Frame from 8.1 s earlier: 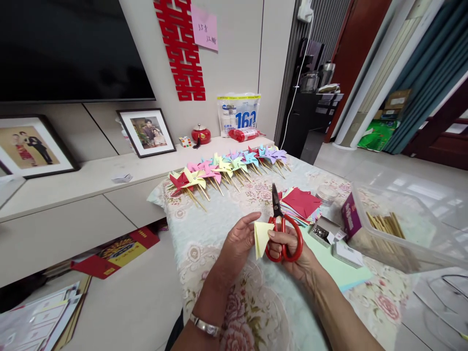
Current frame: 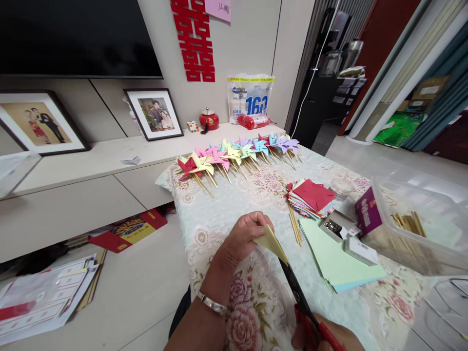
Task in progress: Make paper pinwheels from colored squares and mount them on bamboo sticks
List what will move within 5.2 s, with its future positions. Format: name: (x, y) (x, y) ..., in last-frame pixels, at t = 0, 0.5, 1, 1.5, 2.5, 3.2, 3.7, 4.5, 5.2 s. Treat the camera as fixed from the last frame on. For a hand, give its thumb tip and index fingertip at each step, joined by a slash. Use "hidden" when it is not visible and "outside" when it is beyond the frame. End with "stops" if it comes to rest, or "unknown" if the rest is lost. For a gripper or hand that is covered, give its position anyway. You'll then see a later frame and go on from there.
red-handled scissors: hidden hidden (302, 276) (249, 213) (243, 231) stops
yellow paper square: (271, 243) (271, 242) (261, 231) (253, 236) (252, 201) (271, 206) (276, 204) (265, 204) (270, 208)
left hand: (265, 231)/(264, 231) (266, 232)/(264, 231) (256, 221)/(254, 223) (246, 225)/(247, 230) (249, 198)/(243, 200) (270, 203)/(264, 199) (276, 205)/(268, 200) (268, 201)/(269, 204) (262, 197)/(270, 198)

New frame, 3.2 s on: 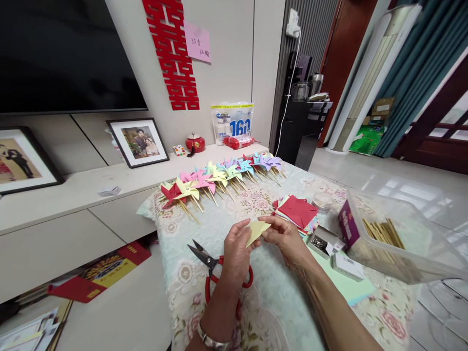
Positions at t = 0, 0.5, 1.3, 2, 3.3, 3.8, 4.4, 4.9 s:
left hand: (254, 227)/(250, 222) (261, 229)/(255, 222) (252, 225)/(255, 227) (246, 222)/(255, 221) (246, 227)/(250, 233) (232, 245)/(239, 243) (241, 221)/(251, 221) (257, 233)/(251, 220)
right hand: (261, 234)/(259, 220) (265, 231)/(263, 221) (266, 227)/(264, 218) (264, 224)/(266, 222) (265, 229)/(263, 222) (266, 227)/(264, 221) (268, 227)/(265, 218) (261, 231)/(260, 217)

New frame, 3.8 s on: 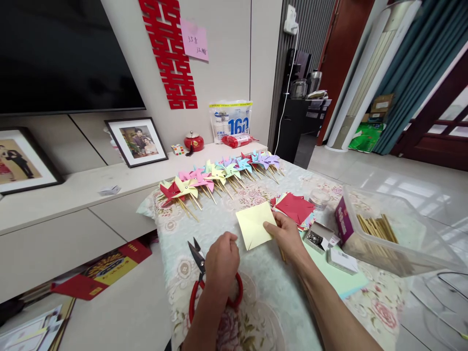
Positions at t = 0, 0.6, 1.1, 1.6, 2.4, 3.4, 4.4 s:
yellow paper square: (256, 225) (256, 226) (250, 231) (250, 229) (249, 230) (247, 229) (238, 223)
left hand: (231, 241)/(237, 239) (238, 218)/(248, 218) (254, 228)/(249, 216) (253, 228)/(248, 216) (252, 227)/(251, 218) (252, 227)/(250, 218) (245, 223)/(241, 216)
right hand: (264, 223)/(261, 218) (265, 224)/(263, 215) (258, 227)/(257, 213) (257, 227)/(255, 214) (257, 227)/(255, 215) (254, 230)/(253, 217) (248, 237)/(241, 241)

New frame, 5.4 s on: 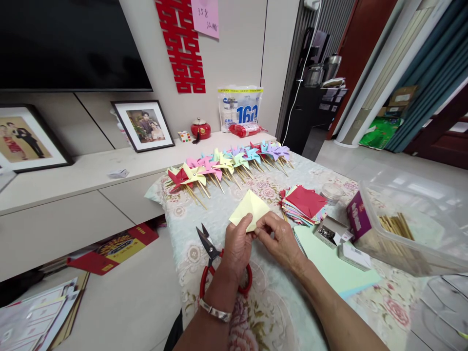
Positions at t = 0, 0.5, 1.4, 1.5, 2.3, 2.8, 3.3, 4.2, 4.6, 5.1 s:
yellow paper square: (250, 210) (253, 211) (255, 212) (255, 212) (263, 223) (264, 227) (267, 222) (266, 224) (263, 223) (253, 219)
left hand: (255, 213)/(255, 207) (257, 215)/(259, 214) (262, 220)/(261, 227) (260, 221)/(259, 229) (267, 225)/(266, 223) (265, 230)/(266, 228) (271, 229)/(270, 222) (270, 227)/(269, 218) (266, 225)/(264, 219) (255, 220)/(255, 215)
right hand: (259, 228)/(259, 234) (261, 226)/(264, 230) (262, 226)/(265, 232) (261, 227)/(264, 232) (270, 224)/(268, 200) (272, 228)/(268, 200) (273, 224)/(272, 199) (269, 225)/(269, 201) (269, 222)/(266, 205) (271, 218)/(270, 216)

